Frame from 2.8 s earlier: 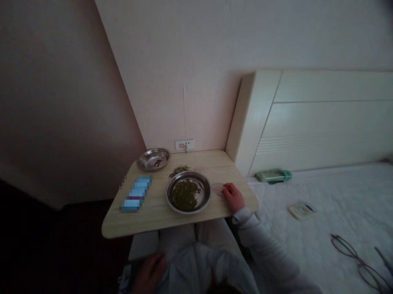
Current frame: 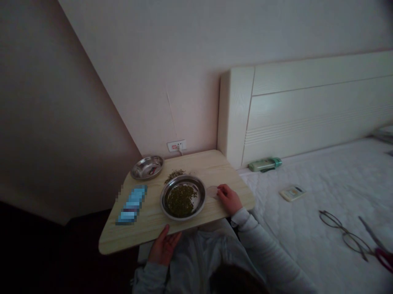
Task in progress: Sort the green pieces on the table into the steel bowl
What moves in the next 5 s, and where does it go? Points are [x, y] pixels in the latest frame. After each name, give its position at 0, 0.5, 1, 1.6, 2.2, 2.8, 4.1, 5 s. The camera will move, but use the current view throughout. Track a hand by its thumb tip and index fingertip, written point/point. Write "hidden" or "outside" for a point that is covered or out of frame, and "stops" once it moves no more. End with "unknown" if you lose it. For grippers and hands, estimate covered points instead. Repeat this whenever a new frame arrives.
steel bowl with green beans: [182, 197] [182, 197] [182, 197] [184, 204] [176, 229] outside [169, 277] [170, 277]
small clear plastic scraper: [212, 191] [215, 194] [214, 196] [215, 195] [213, 196] [199, 188] [176, 187] [173, 193]
left hand: [171, 229]/[169, 225] [171, 234]/[169, 227] [170, 233]/[170, 229] [172, 208]/[167, 203] [156, 233]/[158, 220] outside [153, 274]/[154, 252] [156, 269]/[153, 246]
right hand: [219, 191]/[217, 189] [221, 194]/[219, 193] [221, 196]/[220, 194] [222, 195]/[220, 192] [222, 195]/[219, 193] [206, 187]/[204, 184] [182, 189]/[178, 185] [181, 192]/[176, 188]

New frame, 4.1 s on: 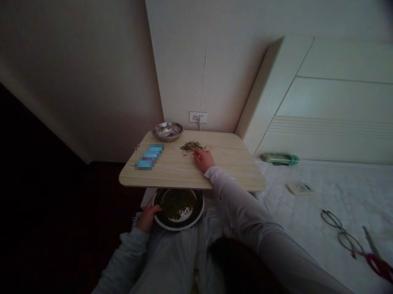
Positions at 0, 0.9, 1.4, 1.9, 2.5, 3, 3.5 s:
small clear plastic scraper: [190, 152] [186, 156] [185, 157] [184, 159] [180, 158] [180, 160] [178, 163]
left hand: [161, 208]/[163, 195] [164, 206]/[163, 190] [167, 201]/[165, 195] [167, 199]/[165, 203] [163, 204]/[161, 205] [163, 204]/[160, 204] unknown
right hand: [195, 154]/[191, 151] [194, 156]/[190, 152] [193, 157]/[189, 153] [192, 158]/[188, 154] [188, 159]/[185, 155] [189, 160]/[185, 156] [186, 162]/[182, 158]

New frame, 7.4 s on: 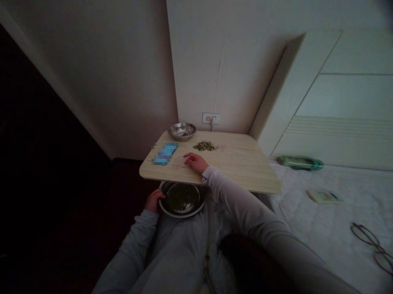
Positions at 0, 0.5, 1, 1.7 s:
small clear plastic scraper: [180, 162] [179, 162] [177, 168] [204, 168]
right hand: [187, 161]/[183, 158] [187, 161]/[182, 157] [185, 164]/[180, 162] [212, 168]/[208, 165]

